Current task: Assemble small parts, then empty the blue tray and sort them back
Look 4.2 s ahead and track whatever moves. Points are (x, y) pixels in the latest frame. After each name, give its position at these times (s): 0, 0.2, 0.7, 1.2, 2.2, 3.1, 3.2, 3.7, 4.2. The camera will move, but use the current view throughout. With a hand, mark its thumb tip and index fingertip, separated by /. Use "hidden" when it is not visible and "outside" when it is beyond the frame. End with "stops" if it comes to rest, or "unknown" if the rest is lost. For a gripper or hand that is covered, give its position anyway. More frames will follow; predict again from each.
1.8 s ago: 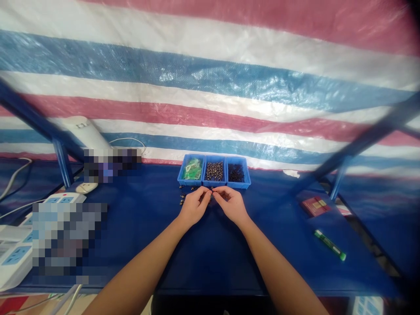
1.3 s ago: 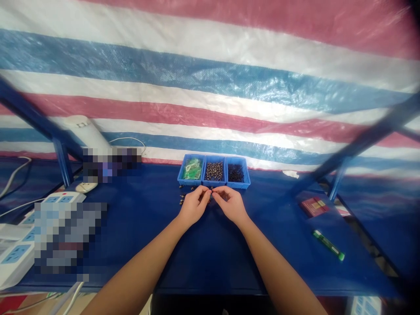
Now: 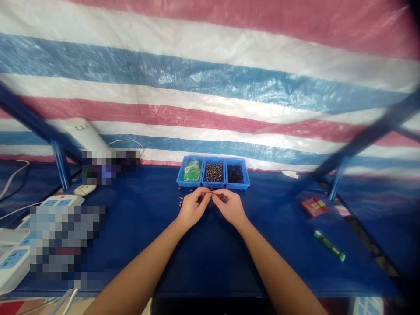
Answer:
right hand: (214, 196)/(211, 194) (214, 194)/(212, 194) (235, 179)/(234, 182) (223, 189)/(218, 185) (218, 197)/(215, 197) (213, 198)/(212, 195) stops

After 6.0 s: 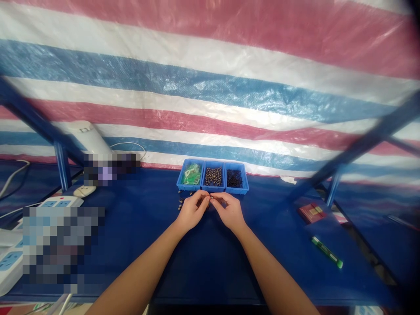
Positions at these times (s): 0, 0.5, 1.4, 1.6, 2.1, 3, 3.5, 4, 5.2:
left hand: (209, 198)/(210, 199) (209, 199)/(210, 200) (209, 198)/(210, 201) (208, 197)/(209, 201) (208, 197)/(208, 204) (208, 197)/(208, 204) (208, 197)/(208, 205) (200, 195)/(203, 194) (201, 199)/(208, 198)

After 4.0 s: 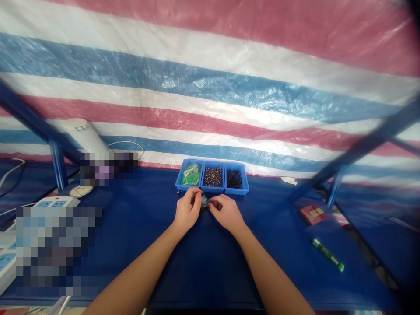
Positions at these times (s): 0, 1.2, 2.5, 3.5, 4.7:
left hand: (199, 195)/(201, 195) (200, 200)/(207, 198) (206, 197)/(208, 199) stops

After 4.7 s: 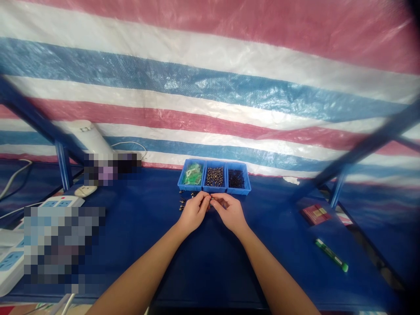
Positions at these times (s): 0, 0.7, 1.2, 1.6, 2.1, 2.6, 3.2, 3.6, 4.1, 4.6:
small green and clear plastic bag: (209, 203) (209, 203) (209, 203) (209, 203) (209, 203) (204, 203) (213, 194) stops
left hand: (209, 198)/(210, 202) (210, 200)/(211, 197) (210, 199)/(212, 198) (209, 198)/(210, 204) (205, 195)/(206, 200) (192, 193)/(197, 192) (205, 193)/(205, 191) (206, 192)/(206, 192) (206, 194)/(205, 195) (204, 193)/(205, 191)
right hand: (213, 201)/(211, 196) (216, 199)/(213, 194) (215, 199)/(212, 195) (214, 199)/(212, 197) (218, 198)/(213, 196) (208, 209)/(207, 202) (220, 193)/(218, 192) (221, 192)/(220, 191) (220, 193)/(218, 191) (223, 191)/(219, 192)

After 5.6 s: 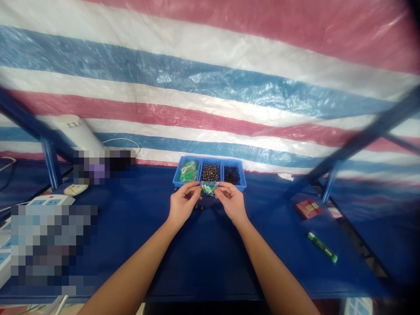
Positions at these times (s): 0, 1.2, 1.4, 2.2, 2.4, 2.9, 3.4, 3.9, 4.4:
small green and clear plastic bag: (209, 188) (208, 192) (208, 192) (190, 169) (190, 169) hidden hidden hidden hidden
small black and metal part: hidden hidden hidden (210, 206) (210, 206) (209, 206) (210, 195) stops
left hand: (200, 190)/(199, 184) (205, 195)/(202, 187) (205, 195)/(204, 194) (187, 180)/(187, 175) (190, 183)/(191, 176) (190, 185)/(192, 181) (206, 200)/(210, 194) (206, 197)/(208, 195) (206, 197)/(207, 192)
right hand: (216, 191)/(217, 186) (216, 192)/(219, 193) (216, 192)/(217, 191) (212, 204)/(208, 200) (213, 205)/(208, 201) (213, 204)/(207, 204) (213, 198)/(212, 197) (211, 196)/(210, 193) (213, 194)/(211, 192)

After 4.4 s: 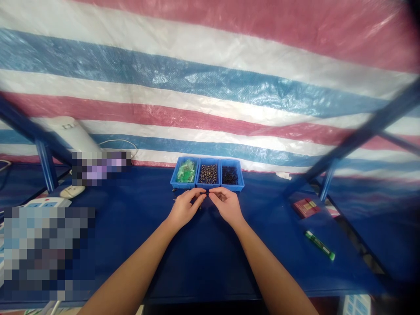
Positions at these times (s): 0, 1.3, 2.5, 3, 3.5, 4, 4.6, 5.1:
small black and metal part: (201, 208) (201, 208) (201, 208) (201, 208) (200, 209) (201, 208) (206, 194) (205, 195)
right hand: (211, 194)/(209, 192) (210, 196)/(208, 193) (242, 182)/(242, 177) (235, 181)/(234, 180) (199, 213)/(199, 212) (203, 208)/(200, 209) (211, 196)/(207, 194) (208, 197)/(205, 194)

